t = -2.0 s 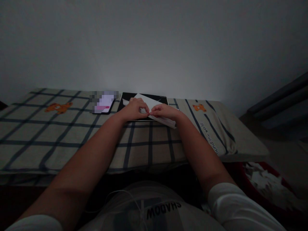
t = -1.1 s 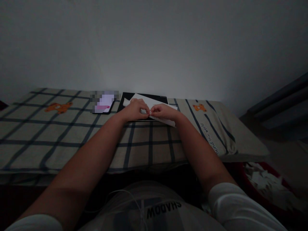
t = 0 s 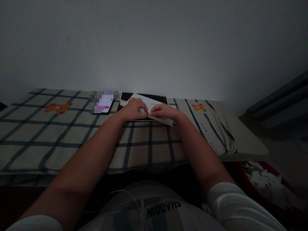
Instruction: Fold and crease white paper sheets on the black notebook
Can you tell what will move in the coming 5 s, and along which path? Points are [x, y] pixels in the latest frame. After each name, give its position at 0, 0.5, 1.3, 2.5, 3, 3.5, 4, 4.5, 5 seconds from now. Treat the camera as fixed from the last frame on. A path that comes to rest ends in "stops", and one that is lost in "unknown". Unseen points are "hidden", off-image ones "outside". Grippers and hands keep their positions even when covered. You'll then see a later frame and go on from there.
white paper sheet with perforated edge: [150, 108] [150, 108] [149, 108] [144, 103] stops

